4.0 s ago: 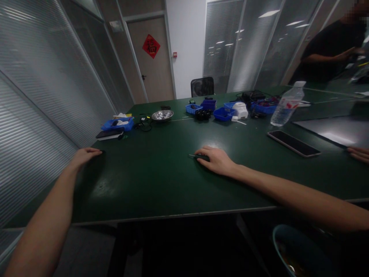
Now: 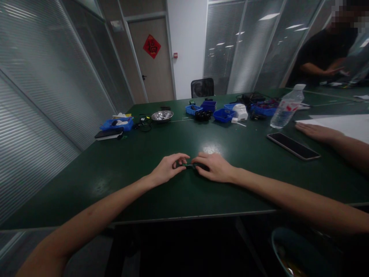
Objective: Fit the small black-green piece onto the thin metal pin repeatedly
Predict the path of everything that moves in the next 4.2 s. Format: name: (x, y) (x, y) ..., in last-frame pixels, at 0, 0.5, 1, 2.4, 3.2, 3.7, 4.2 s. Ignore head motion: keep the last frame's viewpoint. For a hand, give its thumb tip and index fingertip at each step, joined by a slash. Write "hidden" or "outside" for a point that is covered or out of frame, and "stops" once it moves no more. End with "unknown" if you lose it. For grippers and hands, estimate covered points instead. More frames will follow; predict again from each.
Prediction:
small black-green piece: (188, 167) (189, 169) (186, 170) hidden hidden (88, 153) (92, 153)
left hand: (186, 169)/(190, 159) (187, 170)/(190, 158) (179, 170)/(191, 163) (92, 150)/(89, 155) (90, 149)/(84, 154) (87, 150)/(84, 154) (90, 152)/(87, 153)

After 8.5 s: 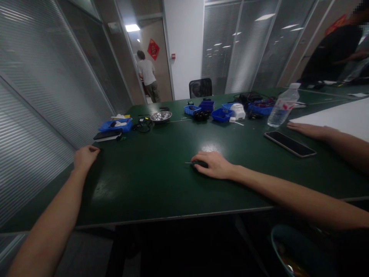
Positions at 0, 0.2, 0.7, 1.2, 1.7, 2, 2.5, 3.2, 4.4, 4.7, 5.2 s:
small black-green piece: (100, 150) (102, 149) (146, 150) (182, 162) (181, 165) (181, 166) (181, 167) (181, 166) (181, 166) (185, 167) (186, 169)

